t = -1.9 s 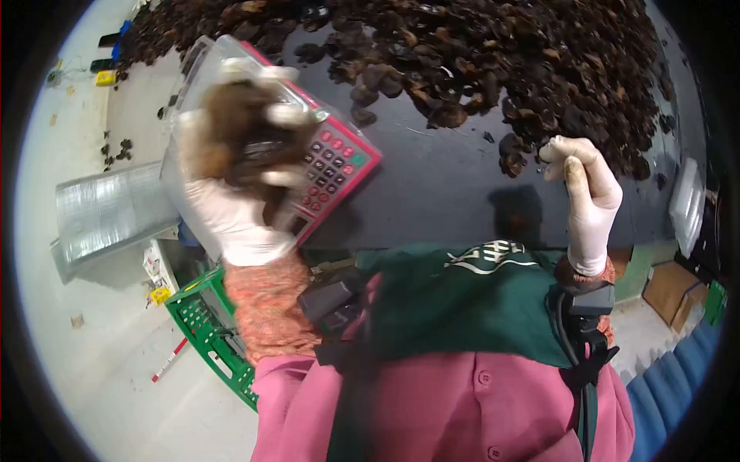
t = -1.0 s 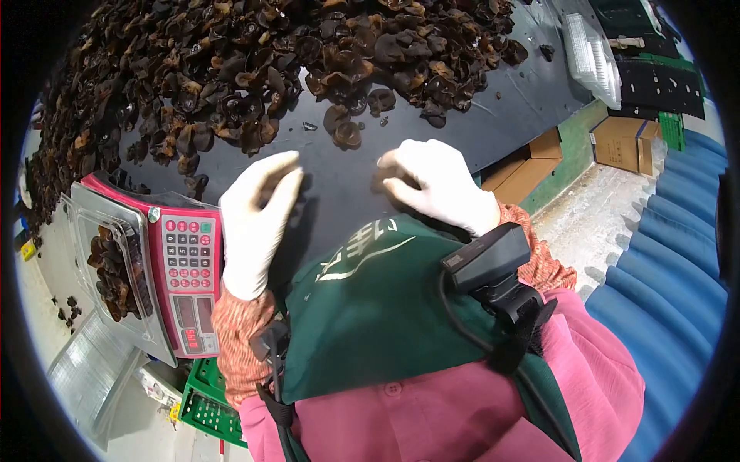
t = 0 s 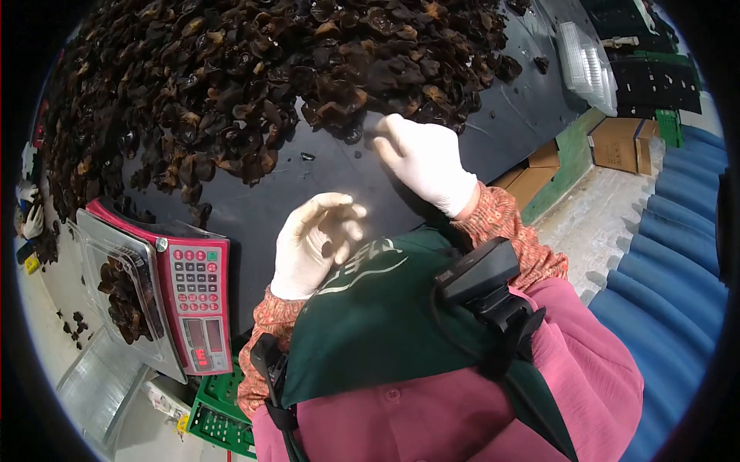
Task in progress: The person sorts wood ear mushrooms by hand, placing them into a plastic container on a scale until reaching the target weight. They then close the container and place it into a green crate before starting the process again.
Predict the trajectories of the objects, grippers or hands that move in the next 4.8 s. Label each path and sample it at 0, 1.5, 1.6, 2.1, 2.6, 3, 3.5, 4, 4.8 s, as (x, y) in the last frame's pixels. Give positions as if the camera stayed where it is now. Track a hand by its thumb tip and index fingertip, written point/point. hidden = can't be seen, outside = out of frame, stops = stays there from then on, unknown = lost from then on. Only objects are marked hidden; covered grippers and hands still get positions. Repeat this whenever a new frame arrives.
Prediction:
handful of wood ear mushrooms: (326, 243) (312, 227) (317, 223) (310, 230) (313, 227) (322, 228) (326, 224) (307, 234) (103, 325)
left hand: (306, 201)/(342, 196) (292, 199)/(319, 188) (290, 194)/(324, 180) (273, 207)/(310, 190) (277, 208)/(319, 183) (293, 212)/(326, 197) (301, 200)/(332, 187) (303, 235)/(309, 202) (110, 321)/(83, 311)
right hand: (377, 141)/(380, 125) (349, 120)/(360, 120) (348, 153)/(357, 152) (338, 105)/(351, 106) (354, 79)/(360, 68) (371, 99)/(370, 80) (369, 174)/(364, 148) (334, 264)/(323, 236) (352, 178)/(346, 160)

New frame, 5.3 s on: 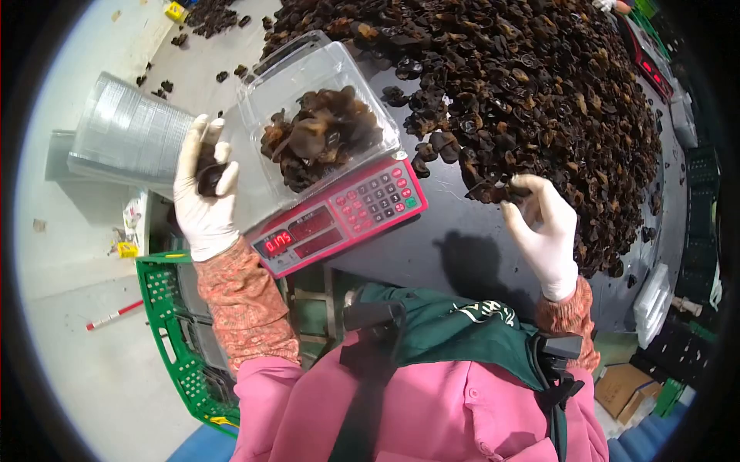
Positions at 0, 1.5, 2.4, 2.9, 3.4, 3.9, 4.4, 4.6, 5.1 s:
clear plastic clamshell container: (317, 121) (317, 121) (317, 121) (317, 121) (317, 121) (317, 121) (317, 121) (317, 121) (295, 115)
handful of wood ear mushrooms: (210, 171) (268, 276) (220, 207) (203, 177) (249, 258) (244, 224) (237, 260) (229, 291) (260, 246)
left hand: (187, 144)/(202, 120) (269, 254)/(279, 242) (207, 189)/(219, 160) (185, 149)/(201, 129) (250, 228)/(268, 221) (215, 163)/(274, 183) (236, 222)/(250, 250) (207, 251)/(229, 284) (249, 196)/(295, 208)
right hand: (507, 206)/(516, 182) (372, 18)/(363, 27) (449, 103)/(459, 107) (563, 343)/(565, 335) (591, 241)/(587, 225) (245, 189)/(239, 174) (326, 81)/(322, 71) (375, 5)/(363, 12) (355, 9)/(329, 16)

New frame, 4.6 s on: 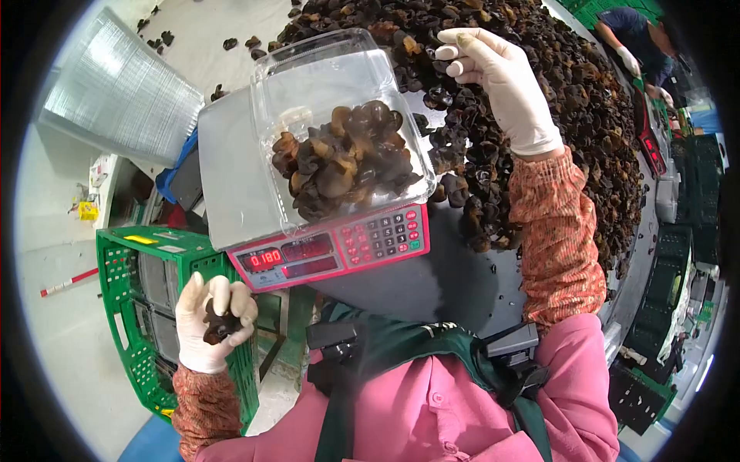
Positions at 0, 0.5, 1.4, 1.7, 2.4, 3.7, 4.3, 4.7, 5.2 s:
clear plastic clamshell container: (342, 136) (342, 144) (206, 263) (159, 383) hidden hidden hidden hidden hidden
clear plastic clamshell container: hidden hidden hidden hidden hidden (102, 78) (339, 155) stops
handful of wood ear mushrooms: (221, 325) (258, 275) (237, 373) (196, 460) (43, 314) hidden (332, 141) stops
left hand: (192, 269)/(215, 309) (251, 214)/(301, 236) (201, 375)/(209, 376) (175, 446)/(180, 445) unknown
right hand: (461, 39)/(439, 38) (462, 48)/(419, 36) (299, 295)/(294, 265) (274, 314)/(251, 287) (439, 223)/(417, 218) (548, 274)/(537, 263) (517, 284)/(516, 270) (508, 226)/(511, 226) (510, 277)/(506, 268)

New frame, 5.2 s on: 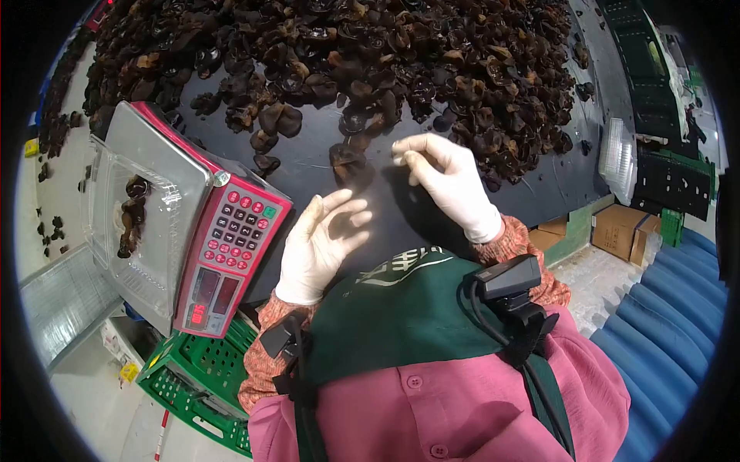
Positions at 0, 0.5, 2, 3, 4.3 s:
handful of wood ear mushrooms: (350, 164) (352, 169) (336, 225) (346, 238) (377, 248)
left hand: (311, 195)/(347, 194) (319, 208)/(358, 206) (305, 202)/(342, 182) (326, 211)/(358, 189) (360, 224)/(391, 212)
right hand: (408, 158)/(396, 151) (359, 173)/(356, 151) (353, 139)/(355, 114) (372, 237)/(360, 227) (398, 213)/(397, 206)

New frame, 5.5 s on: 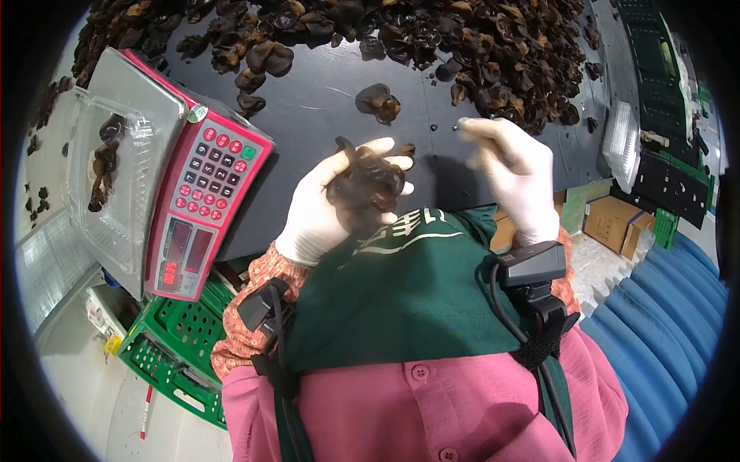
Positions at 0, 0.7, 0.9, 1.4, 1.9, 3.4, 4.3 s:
handful of wood ear mushrooms: (367, 187) (367, 198) (354, 194) (80, 225) (108, 193) stops
left hand: (343, 150)/(388, 144) (372, 186)/(390, 150) (359, 169)/(385, 144) (59, 213)/(60, 189) (140, 187)/(157, 149) (400, 153)/(404, 149) (293, 149)/(338, 149)
right hand: (480, 149)/(465, 127) (414, 142)/(406, 138) (504, 125)/(495, 128) (524, 206)/(522, 208) (486, 151)/(487, 144) (552, 198)/(551, 186) (307, 81)/(308, 70)

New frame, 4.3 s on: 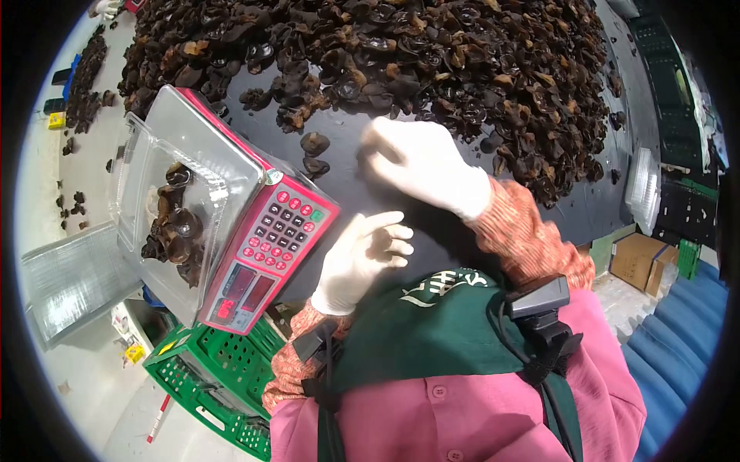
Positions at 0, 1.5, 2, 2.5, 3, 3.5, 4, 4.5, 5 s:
handful of wood ear mushrooms: hidden (376, 271) (154, 289) hidden hidden hidden hidden hidden hidden
left hand: (359, 217)/(396, 218) (377, 259)/(396, 241) (118, 300)/(115, 253) (373, 207)/(377, 179) (422, 218)/(384, 165) (425, 220)/(400, 164) (426, 222)/(404, 166) (395, 217)/(393, 182) (443, 223)/(472, 239)
right hand: (375, 158)/(374, 147) (354, 156)/(355, 147) (578, 277)/(578, 273) (590, 199)/(597, 182) (426, 193)/(424, 155) (492, 160)/(511, 124) (547, 149)/(552, 131) (552, 198)/(556, 188) (534, 213)/(543, 194)

